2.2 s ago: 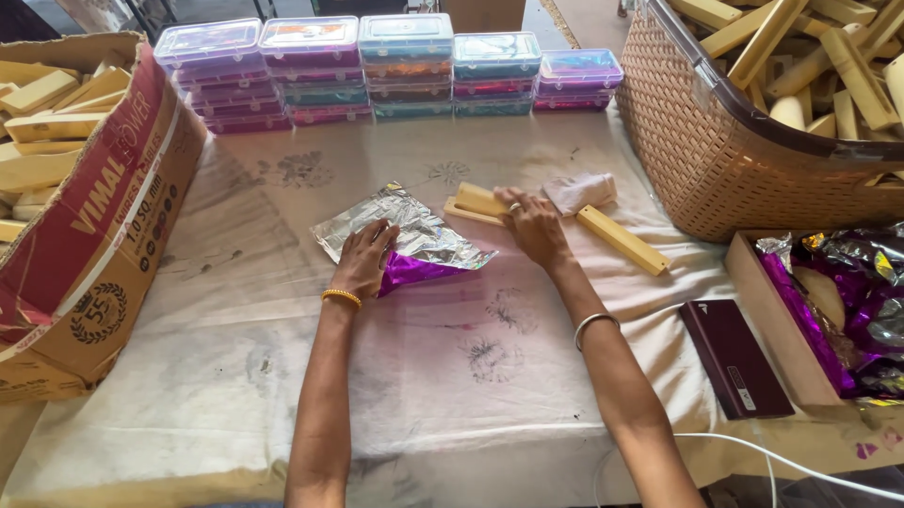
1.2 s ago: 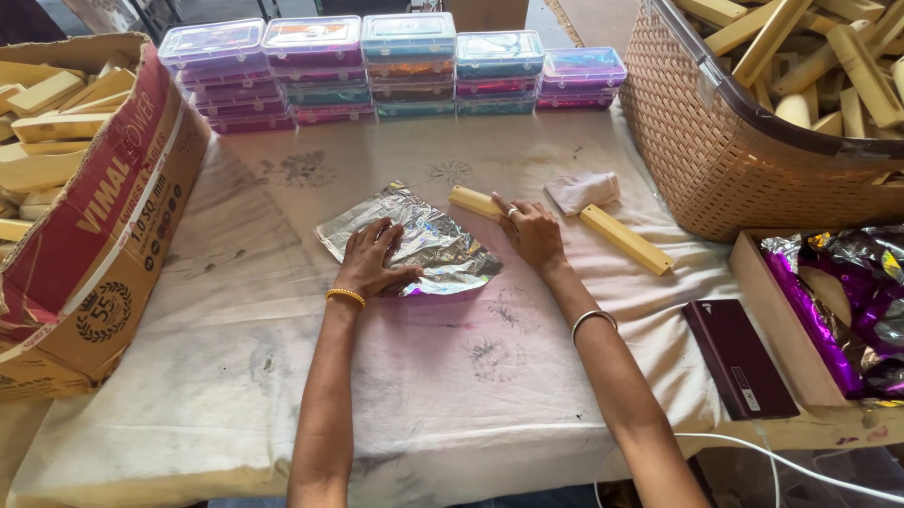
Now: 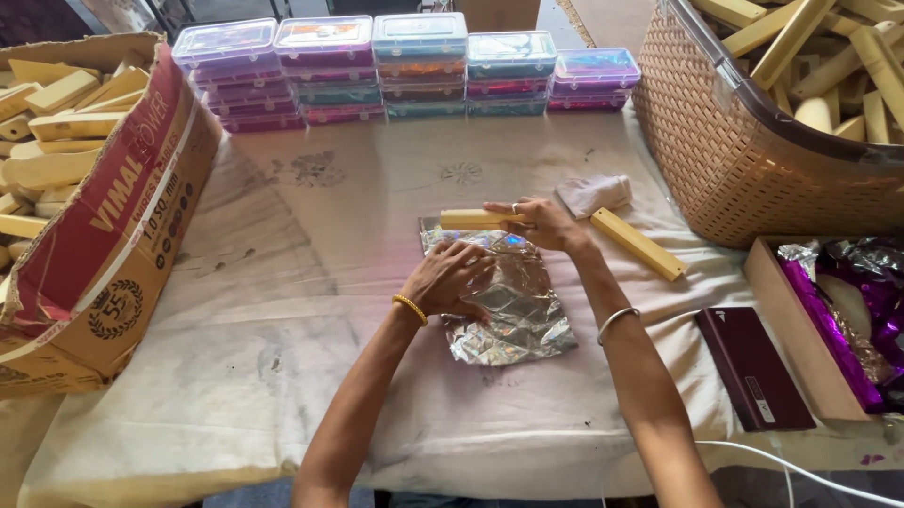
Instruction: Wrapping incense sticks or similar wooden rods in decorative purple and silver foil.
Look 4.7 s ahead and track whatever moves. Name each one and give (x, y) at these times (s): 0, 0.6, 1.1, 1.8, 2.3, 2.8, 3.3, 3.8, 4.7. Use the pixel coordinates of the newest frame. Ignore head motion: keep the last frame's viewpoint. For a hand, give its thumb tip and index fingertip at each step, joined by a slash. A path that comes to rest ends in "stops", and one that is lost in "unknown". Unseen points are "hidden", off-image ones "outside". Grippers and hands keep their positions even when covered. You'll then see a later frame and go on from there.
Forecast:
purple and silver foil sheet: (497, 294) (496, 286) (493, 234) (492, 235) (482, 272) (493, 283) (495, 278) (494, 256) (492, 273)
flat wooden stick: (483, 220) (474, 219) (464, 220) (470, 220) (471, 219) (473, 225) (474, 232) (478, 235) (477, 241)
left hand: (489, 324)/(492, 262) (477, 312)/(477, 264) (433, 218)/(412, 209) (434, 242)/(412, 201) (456, 282)/(480, 269) (475, 285)/(461, 286) (459, 238)/(442, 207) (456, 242)/(450, 219) (466, 270)/(470, 243)
right hand: (501, 229)/(483, 207) (487, 231)/(474, 205) (491, 230)/(479, 206) (479, 243)/(465, 217) (486, 225)/(481, 204) (488, 232)/(482, 211) (485, 248)/(474, 216) (485, 238)/(480, 218) (480, 242)/(479, 220)

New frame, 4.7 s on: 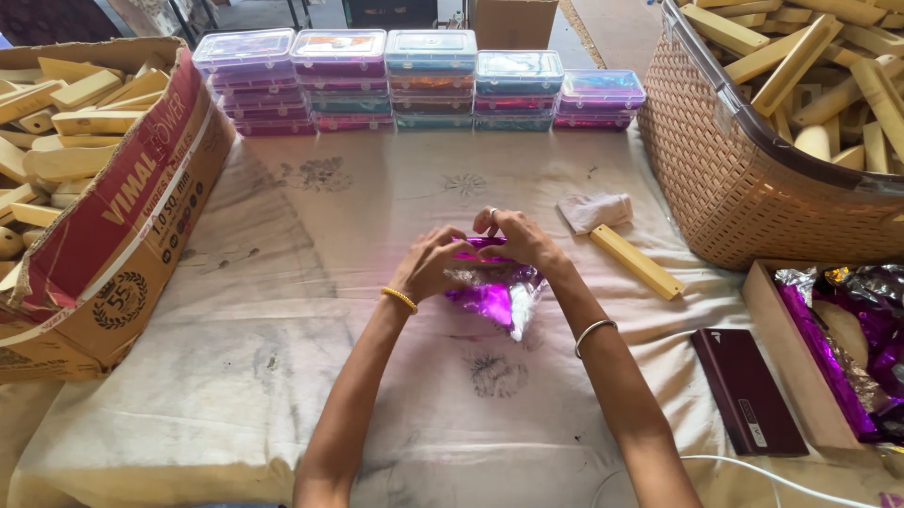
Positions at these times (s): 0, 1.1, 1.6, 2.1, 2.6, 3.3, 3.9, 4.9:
purple and silver foil sheet: (490, 282) (492, 280) (494, 277) (491, 275) (487, 268) (487, 266) (483, 261) (480, 259)
left hand: (464, 278)/(470, 251) (467, 293)/(462, 220) (469, 290)/(468, 235) (469, 291)/(449, 215) (465, 278)/(462, 223) (465, 276)/(469, 228) (460, 277)/(464, 228) (462, 263)/(464, 237)

